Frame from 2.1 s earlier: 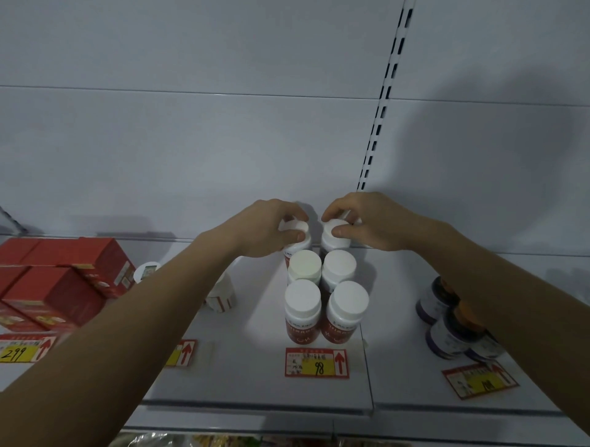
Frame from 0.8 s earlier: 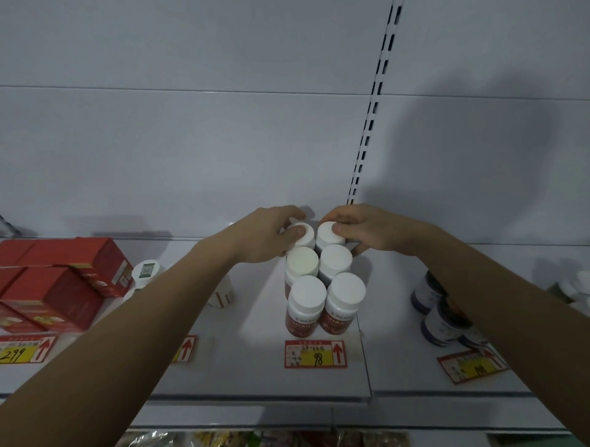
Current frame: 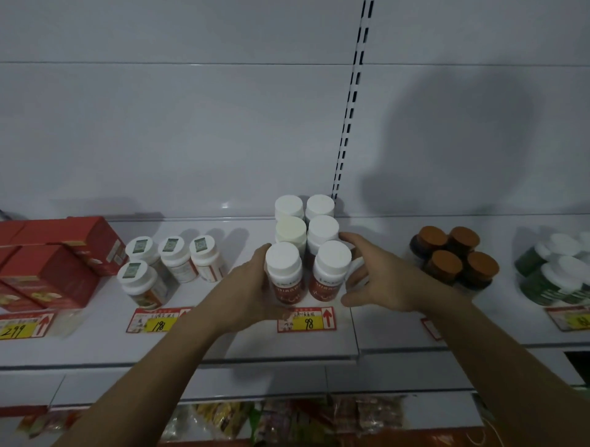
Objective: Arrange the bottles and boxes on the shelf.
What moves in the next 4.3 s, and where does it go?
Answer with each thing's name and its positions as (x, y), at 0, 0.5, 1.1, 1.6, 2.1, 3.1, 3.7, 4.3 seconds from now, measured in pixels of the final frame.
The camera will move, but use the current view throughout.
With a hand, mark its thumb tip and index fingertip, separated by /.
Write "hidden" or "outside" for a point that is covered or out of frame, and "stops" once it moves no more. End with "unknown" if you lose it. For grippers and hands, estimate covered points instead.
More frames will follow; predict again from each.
small white bottle with QR sticker: (143, 284) (143, 284) (143, 284) (143, 284) (143, 284) (123, 288) (129, 288) (137, 289)
small white bottle with QR sticker: (208, 258) (208, 258) (208, 258) (208, 258) (208, 258) (197, 266) (166, 286) (172, 289)
left hand: (295, 316)/(288, 247) (300, 308)/(286, 249) (299, 313)/(287, 251) (278, 294)/(254, 200) (153, 233)/(148, 191) (133, 275)/(140, 263) (127, 280)/(141, 262) (130, 280)/(142, 262)
right hand: (338, 303)/(335, 235) (319, 303)/(325, 238) (326, 311)/(327, 241) (364, 239)/(356, 209) (280, 210)/(268, 185) (198, 264)/(198, 244) (169, 283)/(165, 260) (163, 284)/(166, 260)

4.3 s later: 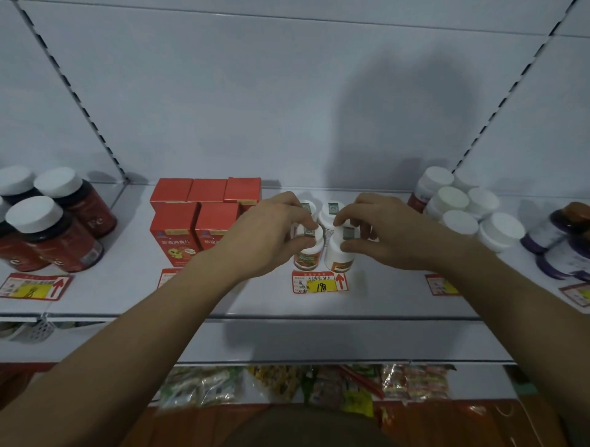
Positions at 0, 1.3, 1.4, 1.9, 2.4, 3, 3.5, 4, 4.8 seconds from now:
small white bottle with QR sticker: (307, 212) (303, 216) (303, 215) (304, 211) (305, 212) (302, 214) (297, 219) (304, 213) (307, 212)
small white bottle with QR sticker: (332, 218) (331, 214) (330, 214) (336, 206) (338, 203) (336, 211) stops
left hand: (315, 238)/(316, 223) (311, 199)/(312, 187) (311, 202)/(309, 191) (306, 210)/(313, 198) (313, 195)/(310, 191) (303, 196)/(315, 191) (296, 205)/(315, 190) (304, 207)/(315, 189) (328, 230)/(319, 181)
right hand: (341, 244)/(334, 223) (323, 207)/(320, 198) (321, 211)/(323, 199) (344, 186)/(334, 180) (340, 174)/(341, 177) (319, 187)/(348, 190) (338, 204)/(327, 190) (336, 204)/(327, 193) (337, 229)/(333, 185)

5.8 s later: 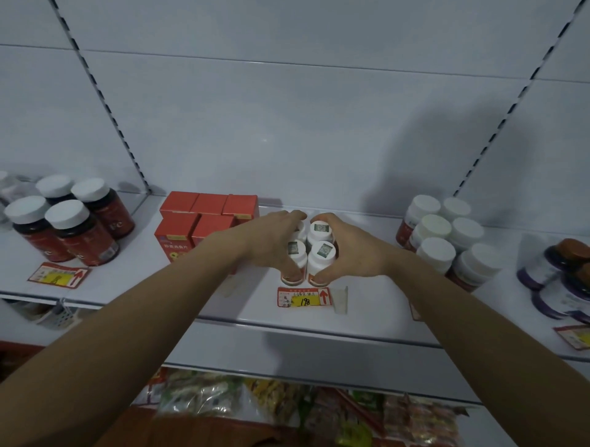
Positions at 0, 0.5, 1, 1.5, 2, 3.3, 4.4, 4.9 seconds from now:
red carton: (241, 209) (241, 209) (241, 209) (241, 209) (241, 209) (241, 209) (211, 237) (214, 238)
red carton: (212, 230) (212, 230) (212, 230) (211, 239) (203, 236) (163, 232) (165, 231) (182, 236)
red carton: (176, 235) (176, 235) (176, 235) (174, 235) (164, 231) (145, 226) (149, 238) (164, 242)
left hand: (299, 281)/(304, 224) (203, 205)/(202, 178) (153, 252)/(175, 180) (176, 252)/(184, 184) (167, 248)/(187, 166) (165, 239)/(174, 201) (168, 248)/(180, 167) (172, 254)/(191, 194)
right hand: (317, 284)/(310, 232) (277, 236)/(282, 196) (200, 257)/(234, 187) (198, 256)/(226, 191) (205, 253)/(221, 175) (220, 215)/(240, 180) (202, 254)/(226, 192) (187, 254)/(210, 195)

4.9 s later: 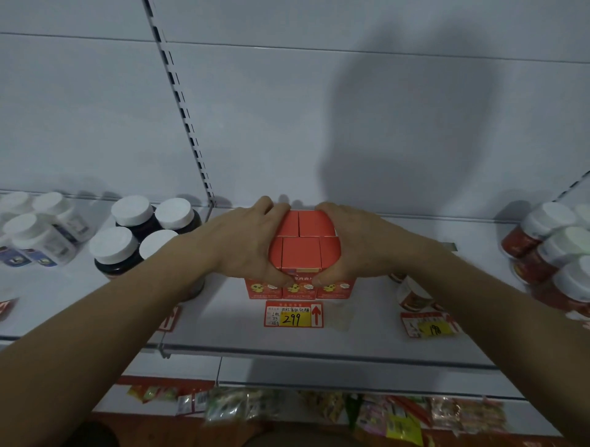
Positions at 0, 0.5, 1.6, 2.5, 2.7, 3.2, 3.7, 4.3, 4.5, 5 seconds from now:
red carton: (336, 266) (338, 267) (322, 264) stops
dark Fe bottle with white cap: (117, 252) (117, 252) (117, 252) (113, 265) (115, 267) (125, 265) (125, 265) (115, 264) (126, 264) (126, 264)
dark Fe bottle with white cap: (164, 251) (164, 251) (164, 251) (159, 268) (157, 271) (164, 269) (164, 269) (152, 267) (167, 268) (166, 268)
dark Fe bottle with white cap: (135, 216) (135, 216) (135, 216) (135, 216) (135, 216) (135, 216) (133, 216) (118, 218) (132, 218) (141, 217)
dark Fe bottle with white cap: (178, 217) (178, 217) (178, 217) (178, 217) (178, 217) (178, 217) (178, 218) (162, 220) (179, 221) (184, 221)
left hand: (295, 289)/(290, 212) (297, 283)/(296, 207) (112, 217)/(115, 178) (104, 260)/(106, 242) (99, 261)/(102, 245) (91, 195)/(107, 188) (137, 211)/(157, 194) (94, 306)/(130, 211) (120, 299)/(139, 218) (131, 296)/(139, 222)
right hand: (312, 288)/(312, 212) (313, 287)/(317, 211) (205, 239)/(208, 198) (135, 262)/(149, 237) (132, 265)/(147, 241) (136, 196)/(152, 193) (151, 217)/(168, 201) (136, 304)/(167, 216) (153, 302)/(183, 226) (161, 301)/(192, 231)

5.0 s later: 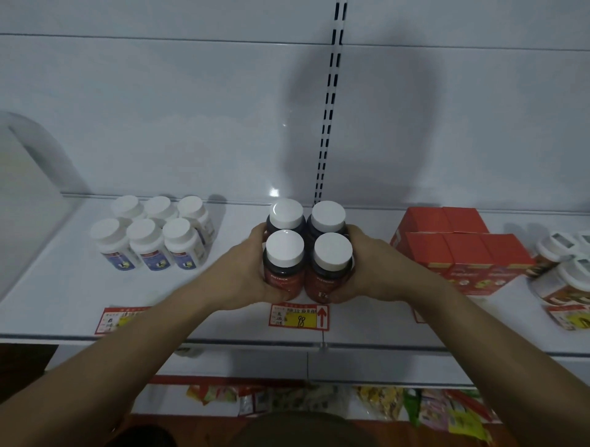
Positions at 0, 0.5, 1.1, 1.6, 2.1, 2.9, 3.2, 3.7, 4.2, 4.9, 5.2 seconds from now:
dark Fe bottle with white cap: (329, 267) (317, 266) stops
white bottle with blue label: (113, 244) (113, 244) (113, 244) (103, 247) (105, 247) (68, 276) (66, 280) (81, 277) stops
white bottle with blue label: (148, 244) (148, 244) (148, 244) (148, 244) (148, 244) (103, 277) (98, 279) (101, 278) (93, 281) stops
white bottle with blue label: (184, 243) (184, 243) (184, 243) (168, 247) (162, 247) hidden hidden hidden (138, 254) (150, 257) (141, 276)
left hand: (293, 296)/(281, 223) (240, 280)/(248, 213) (90, 250)/(95, 198) (107, 238)/(103, 227) (110, 237)/(106, 227) (72, 272)/(68, 255) (71, 275)/(64, 257) (92, 305)/(77, 249) (93, 305)/(85, 254) (98, 304)/(81, 281) (99, 305)/(82, 279)
right hand: (327, 300)/(332, 231) (360, 265)/(355, 199) (199, 215)/(200, 180) (156, 243)/(163, 228) (146, 226)/(152, 215) (98, 274)/(107, 254) (98, 276)/(107, 257) (106, 273)/(102, 241) (116, 218)/(132, 204) (166, 249)/(162, 233) (145, 273)/(148, 246)

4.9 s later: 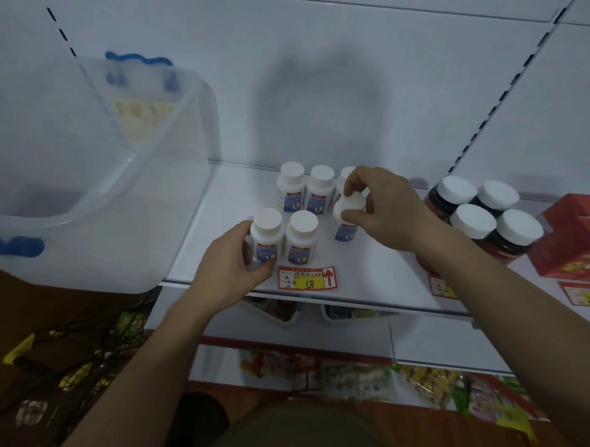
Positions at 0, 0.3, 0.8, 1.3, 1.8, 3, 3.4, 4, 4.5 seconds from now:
white bottle with blue label: (347, 218) (337, 236) stops
white bottle with blue label: (319, 190) (319, 190) (319, 190) (319, 190) (319, 190) (318, 191) (306, 200) stops
white bottle with blue label: (347, 180) (347, 180) (347, 180) (347, 180) (347, 180) (347, 180) (347, 180) (346, 192) (340, 202)
left hand: (275, 261)/(266, 238) (276, 262)/(267, 236) (277, 263)/(269, 238) (281, 262)/(275, 234) (263, 181)/(268, 161) (285, 264)/(280, 215) stops
right hand: (344, 215)/(348, 198) (332, 235)/(330, 210) (331, 237)/(329, 213) (332, 242)/(333, 218) (307, 166)/(305, 150) (324, 189)/(308, 171) (312, 202)/(292, 187) (350, 192)/(337, 174) (339, 204)/(325, 194)

